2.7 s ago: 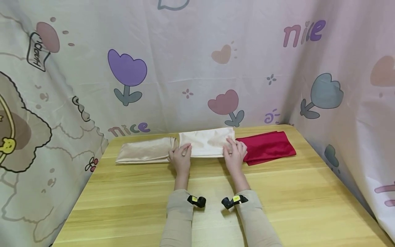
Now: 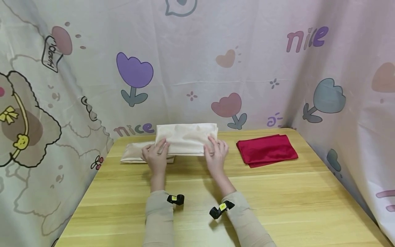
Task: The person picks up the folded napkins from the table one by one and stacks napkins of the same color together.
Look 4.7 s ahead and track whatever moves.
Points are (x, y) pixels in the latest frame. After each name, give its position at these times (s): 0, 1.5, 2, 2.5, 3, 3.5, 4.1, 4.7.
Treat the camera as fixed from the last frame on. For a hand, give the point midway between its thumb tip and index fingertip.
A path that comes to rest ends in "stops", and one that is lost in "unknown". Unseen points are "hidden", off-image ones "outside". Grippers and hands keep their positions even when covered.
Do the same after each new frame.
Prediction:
folded cream satin napkin: (186, 139) (164, 138) (157, 138) (153, 139) (152, 140) (151, 143) (149, 145) (149, 148)
left hand: (161, 141) (139, 138) (131, 139) (128, 139) (127, 141) (125, 144) (122, 147) (123, 149)
right hand: (203, 142) (180, 142) (172, 142) (168, 142) (166, 144) (164, 146) (161, 150) (158, 153)

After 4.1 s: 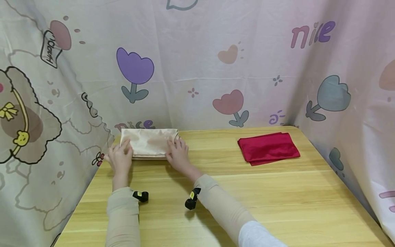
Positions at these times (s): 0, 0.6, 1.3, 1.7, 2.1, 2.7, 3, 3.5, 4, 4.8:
left hand: (123, 144) (124, 146) (124, 147) (123, 148) (125, 149) (125, 152) (124, 153) (122, 153) (119, 150) (125, 143)

